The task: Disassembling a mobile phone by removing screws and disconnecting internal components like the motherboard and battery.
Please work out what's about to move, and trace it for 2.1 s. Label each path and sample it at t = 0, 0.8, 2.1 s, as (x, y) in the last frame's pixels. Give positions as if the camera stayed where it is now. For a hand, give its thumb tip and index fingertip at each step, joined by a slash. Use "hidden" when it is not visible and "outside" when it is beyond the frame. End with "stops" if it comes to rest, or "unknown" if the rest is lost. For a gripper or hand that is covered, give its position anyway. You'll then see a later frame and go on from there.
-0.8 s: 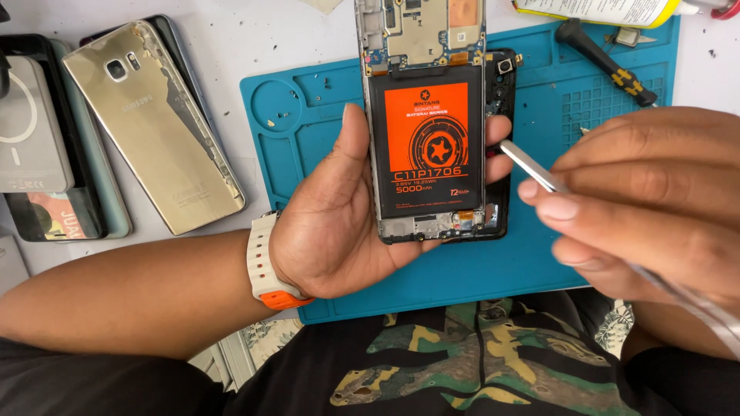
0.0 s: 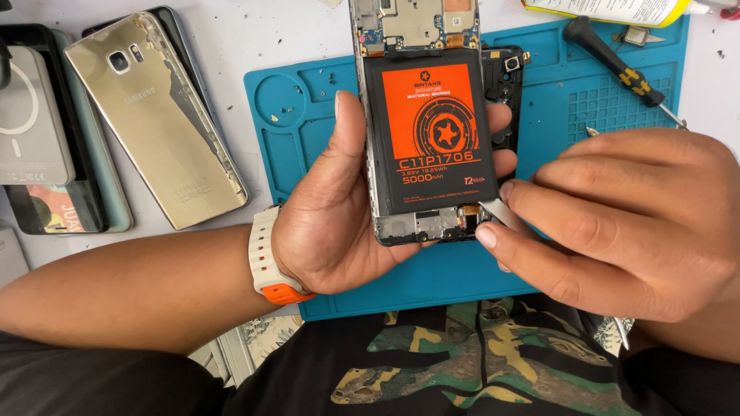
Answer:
orange and black phone battery: (431, 132) (632, 109) (505, 159)
metal tweezers: (555, 261) hidden (589, 100)
left hand: (343, 98)/(480, 94) (336, 101)/(465, 79) (335, 101)/(473, 94)
right hand: (493, 224)/(488, 230) (724, 141)/(678, 129) (523, 114)/(494, 88)

